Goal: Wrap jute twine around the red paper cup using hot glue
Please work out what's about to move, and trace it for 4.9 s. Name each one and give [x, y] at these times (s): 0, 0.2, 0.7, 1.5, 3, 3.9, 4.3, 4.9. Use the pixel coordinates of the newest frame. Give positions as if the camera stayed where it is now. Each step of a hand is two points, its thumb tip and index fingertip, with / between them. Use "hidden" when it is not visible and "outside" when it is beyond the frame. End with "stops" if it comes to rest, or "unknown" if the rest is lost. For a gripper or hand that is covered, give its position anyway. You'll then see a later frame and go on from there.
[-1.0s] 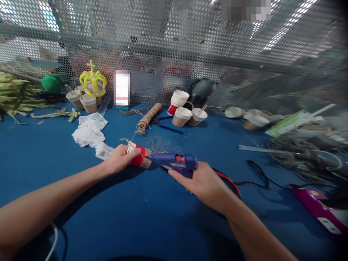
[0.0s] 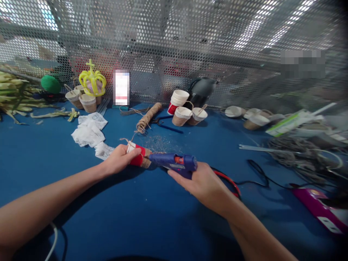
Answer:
left hand: [141, 150]/[137, 162] [142, 151]/[142, 161] [142, 154]/[138, 166] [142, 155]/[134, 167] [141, 153]/[140, 165] [142, 158]/[131, 168] [143, 158]/[134, 169] [143, 156]/[145, 165]
right hand: [170, 168]/[177, 176] [171, 167]/[177, 176] [170, 164]/[171, 169] [171, 163]/[173, 172] [171, 172]/[177, 179] [170, 163]/[177, 173] [171, 165]/[173, 172] [173, 171]/[175, 177]

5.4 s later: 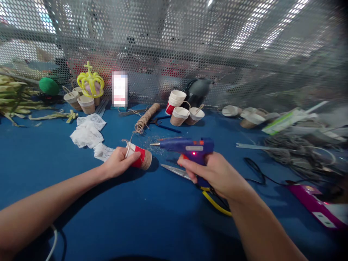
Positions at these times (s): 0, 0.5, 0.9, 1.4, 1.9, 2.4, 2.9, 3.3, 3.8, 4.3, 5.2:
red paper cup partly wrapped in twine: [139, 157] [141, 158] [145, 167] [145, 169] [145, 169] [145, 168] [145, 169] [143, 171] [145, 171] [145, 171] [142, 163]
blue hot glue gun: [189, 148] [177, 137] [175, 139] stops
jute twine strand: [130, 141] [131, 141] [135, 147] [149, 153] [156, 153] [156, 153] [157, 153] [158, 153] [156, 154] [154, 156] [149, 146]
left hand: [140, 154]/[136, 166] [141, 154]/[136, 166] [146, 165]/[133, 174] [147, 162]/[131, 173] [148, 162]/[137, 174] [146, 162]/[136, 174] [148, 162]/[138, 173] [149, 159]/[139, 170] [147, 163]/[137, 176] [145, 167]/[130, 179] [142, 153]/[139, 165]
right hand: [179, 160]/[184, 168] [175, 136]/[182, 146] [149, 140]/[145, 146] [146, 146]/[146, 147] [154, 142]/[155, 146] [155, 143]/[155, 147] [156, 142]/[156, 148] [158, 142]/[158, 147] [155, 144]/[156, 150] [152, 148]/[152, 153] [151, 145]/[152, 151]

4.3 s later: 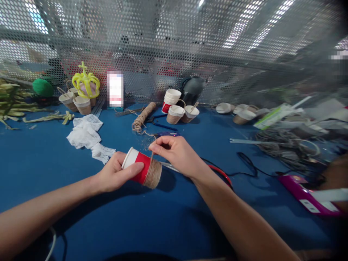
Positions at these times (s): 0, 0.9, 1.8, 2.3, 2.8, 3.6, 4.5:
red paper cup partly wrapped in twine: [142, 169] [140, 161] [135, 151] [140, 150] [138, 158] [141, 167] [137, 158]
jute twine strand: [152, 154] [147, 145] [143, 143] [150, 145] [150, 149] [137, 147] [130, 140]
left hand: [143, 165]/[129, 177] [139, 152]/[137, 163] [138, 144]/[143, 145] [140, 155]/[145, 157] [142, 151]/[144, 156] [144, 157]/[140, 168] [139, 150]/[137, 160]
right hand: [149, 146]/[149, 151] [148, 143]/[149, 149] [146, 152]/[146, 148] [152, 142]/[154, 147] [154, 154]/[155, 155] [149, 153]/[138, 153] [176, 146]/[179, 145]

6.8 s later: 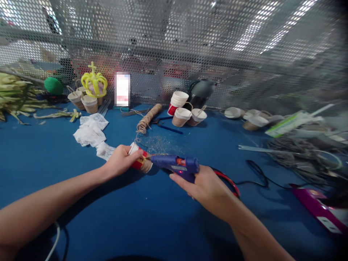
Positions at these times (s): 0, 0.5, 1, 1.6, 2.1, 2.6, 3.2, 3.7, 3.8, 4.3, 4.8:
right hand: [171, 173]/[172, 174] [171, 173]/[171, 173] [170, 177]/[171, 177] [170, 174]/[171, 173] [171, 175]/[172, 177] [169, 177]/[172, 179] [170, 177]/[173, 178] [172, 174]/[171, 173] [173, 173]/[170, 173] [173, 169]/[176, 179] [172, 167]/[185, 185]

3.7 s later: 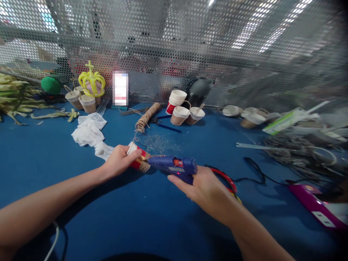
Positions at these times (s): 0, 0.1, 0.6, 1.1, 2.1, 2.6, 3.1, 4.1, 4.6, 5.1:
blue hot glue gun: [175, 165] [176, 162] [176, 160] [176, 157] [177, 162] [174, 167] [174, 167] [175, 156] [176, 153] [181, 137]
right hand: [170, 173]/[169, 172] [171, 171]/[169, 171] [172, 168]/[174, 177] [170, 166]/[183, 183] [172, 170]/[172, 175] [169, 176]/[170, 177] [169, 176]/[171, 178] [169, 165]/[178, 179] [169, 162]/[175, 168] [178, 137]/[185, 148]

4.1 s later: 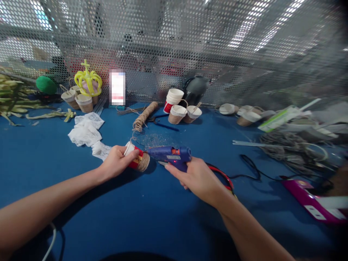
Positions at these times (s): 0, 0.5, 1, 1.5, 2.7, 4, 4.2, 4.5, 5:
red paper cup partly wrapped in twine: [137, 158] [137, 158] [137, 158] [139, 161] [143, 166] [143, 164] stops
blue hot glue gun: [172, 154] [172, 151] [178, 136] [175, 135] stops
jute twine strand: [132, 139] [132, 139] [132, 139] [135, 142] [155, 149] [152, 149] [151, 148] stops
left hand: [139, 151]/[133, 163] [140, 151]/[134, 163] [139, 151]/[136, 162] [142, 157]/[133, 170] [145, 154]/[142, 164] [144, 160]/[143, 168] [144, 161]/[143, 169] [144, 160]/[143, 170] [144, 166]/[138, 178]
right hand: [166, 163]/[175, 177] [166, 160]/[172, 166] [175, 136]/[182, 146] [147, 139]/[146, 149] [154, 137]/[157, 143] [148, 144]/[152, 150] stops

